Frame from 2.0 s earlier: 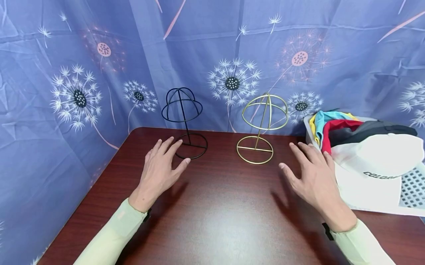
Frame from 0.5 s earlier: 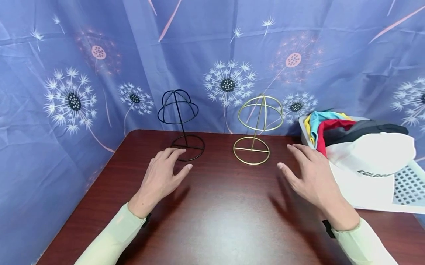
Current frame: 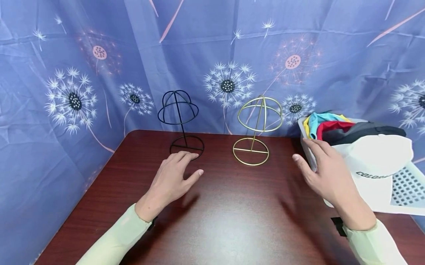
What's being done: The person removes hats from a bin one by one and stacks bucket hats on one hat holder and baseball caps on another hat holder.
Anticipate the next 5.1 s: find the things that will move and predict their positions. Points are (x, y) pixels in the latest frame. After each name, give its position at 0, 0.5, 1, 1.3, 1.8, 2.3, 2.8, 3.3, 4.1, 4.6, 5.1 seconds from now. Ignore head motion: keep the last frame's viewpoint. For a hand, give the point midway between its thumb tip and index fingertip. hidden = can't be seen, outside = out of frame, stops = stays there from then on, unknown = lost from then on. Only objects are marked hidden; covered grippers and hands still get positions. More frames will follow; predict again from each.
left hand: (202, 164) (214, 167) (229, 169) (238, 171) (251, 174) (269, 179) (284, 183) (305, 188) (330, 191) (336, 194) (338, 196)
right hand: (301, 148) (319, 141) (331, 133) (341, 129) (363, 123) (378, 121) (385, 120) (387, 124) (380, 134) (379, 142) (381, 140)

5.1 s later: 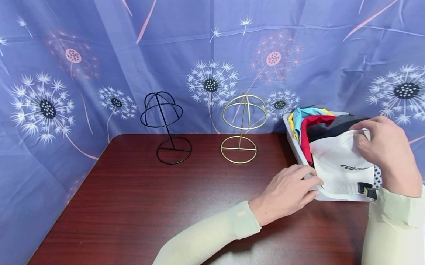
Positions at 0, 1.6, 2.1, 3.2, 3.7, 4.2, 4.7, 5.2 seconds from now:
white COLORADO baseball cap: (349, 160) (348, 155) (354, 149) (351, 137) (340, 142) (314, 146) (288, 154) (277, 158)
left hand: (322, 188) (322, 188) (324, 188) (305, 168) (288, 164) (277, 171) (258, 175) (240, 164)
right hand: (361, 131) (366, 126) (384, 122) unknown

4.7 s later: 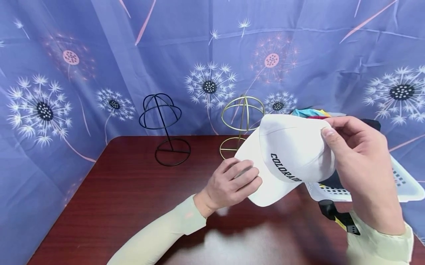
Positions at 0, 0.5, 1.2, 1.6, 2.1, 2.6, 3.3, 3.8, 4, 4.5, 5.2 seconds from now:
white COLORADO baseball cap: (289, 155) (278, 159) (274, 164) (267, 143) (255, 125) (257, 125) (257, 118) (247, 111) (245, 110) (237, 106) (237, 106)
left hand: (258, 176) (240, 166) (229, 161) (224, 155) (224, 153) (226, 157) (219, 151) (202, 141) (196, 138) (183, 132) (185, 134)
right hand: (322, 128) (313, 132) (317, 126) (312, 131) (271, 155) (256, 159) (267, 151) (287, 141) (293, 137) (305, 128) (302, 129)

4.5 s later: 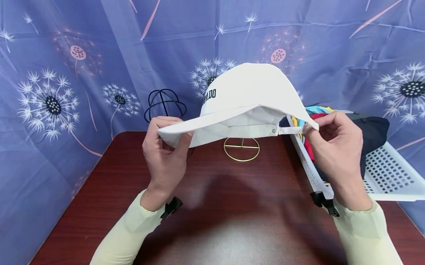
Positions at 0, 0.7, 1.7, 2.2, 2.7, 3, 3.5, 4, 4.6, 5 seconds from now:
white COLORADO baseball cap: (242, 102) (243, 102) (239, 113) (242, 117) (253, 123) (253, 124) (264, 118) (257, 121) (250, 126) (247, 125)
left hand: (188, 127) (190, 129) (199, 140) (214, 151) (227, 157) (230, 158) (208, 142) (218, 105) (212, 97) (217, 96)
right hand: (311, 124) (308, 125) (298, 128) (295, 104) (305, 99) (303, 100) (311, 98) (304, 92) (294, 98) (289, 102)

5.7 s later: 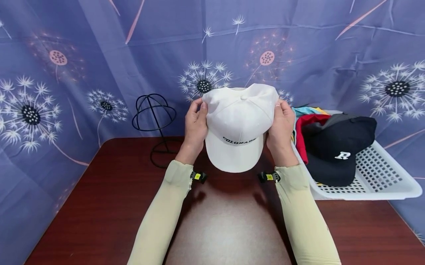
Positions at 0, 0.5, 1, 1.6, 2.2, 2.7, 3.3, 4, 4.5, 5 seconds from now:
left hand: (209, 100) (211, 105) (213, 110) (214, 114) (214, 120) stops
right hand: (275, 102) (271, 109) (268, 113) (265, 115) (264, 120) (264, 120) (266, 119) (269, 120) (272, 117) (274, 110)

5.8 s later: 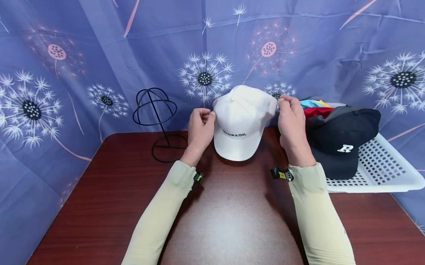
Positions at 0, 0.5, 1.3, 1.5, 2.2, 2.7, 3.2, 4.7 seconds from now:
left hand: (213, 112) (217, 110) (237, 120) (257, 134) (291, 161) (307, 170) (314, 174) (318, 178)
right hand: (284, 95) (286, 95) (288, 95) (295, 94) (316, 93) (335, 90) (366, 92) (360, 116)

